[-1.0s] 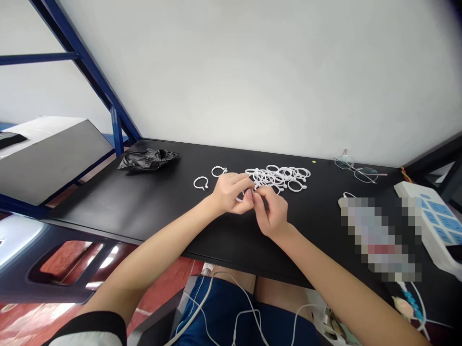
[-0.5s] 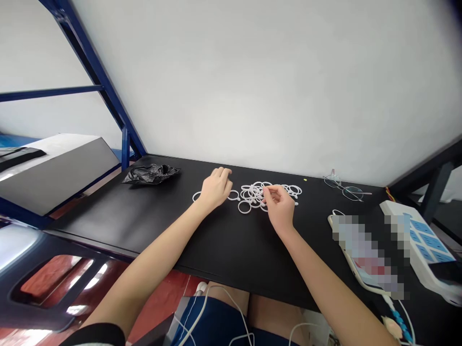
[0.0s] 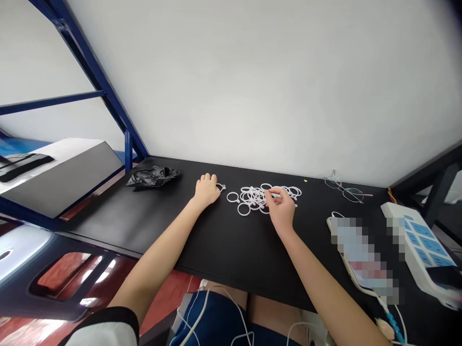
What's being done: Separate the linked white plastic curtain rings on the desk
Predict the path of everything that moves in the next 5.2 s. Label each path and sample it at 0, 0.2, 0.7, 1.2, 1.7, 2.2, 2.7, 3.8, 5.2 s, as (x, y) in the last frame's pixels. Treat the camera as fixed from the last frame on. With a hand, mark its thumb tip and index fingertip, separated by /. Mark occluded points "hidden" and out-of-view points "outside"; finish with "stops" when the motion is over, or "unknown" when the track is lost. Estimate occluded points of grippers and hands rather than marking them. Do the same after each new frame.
white plastic curtain ring: (218, 188) (218, 188) (218, 187) (219, 189) (219, 185) (243, 195) (247, 195) (245, 193) (248, 187)
left hand: (213, 186)/(215, 183) (213, 186)/(216, 184) (214, 186)/(217, 185) (212, 189)/(220, 185) (211, 186)/(219, 183) (243, 189)/(243, 188) (244, 189)/(247, 185) (241, 185)/(244, 181) (250, 195)/(250, 180)
right hand: (266, 191)/(268, 194) (268, 189)/(270, 193) (269, 188)/(272, 193) (269, 191)/(274, 195) (271, 194)/(274, 196) (248, 201)/(252, 194) (250, 201)/(258, 197) (253, 200)/(252, 197) (249, 198)/(252, 197)

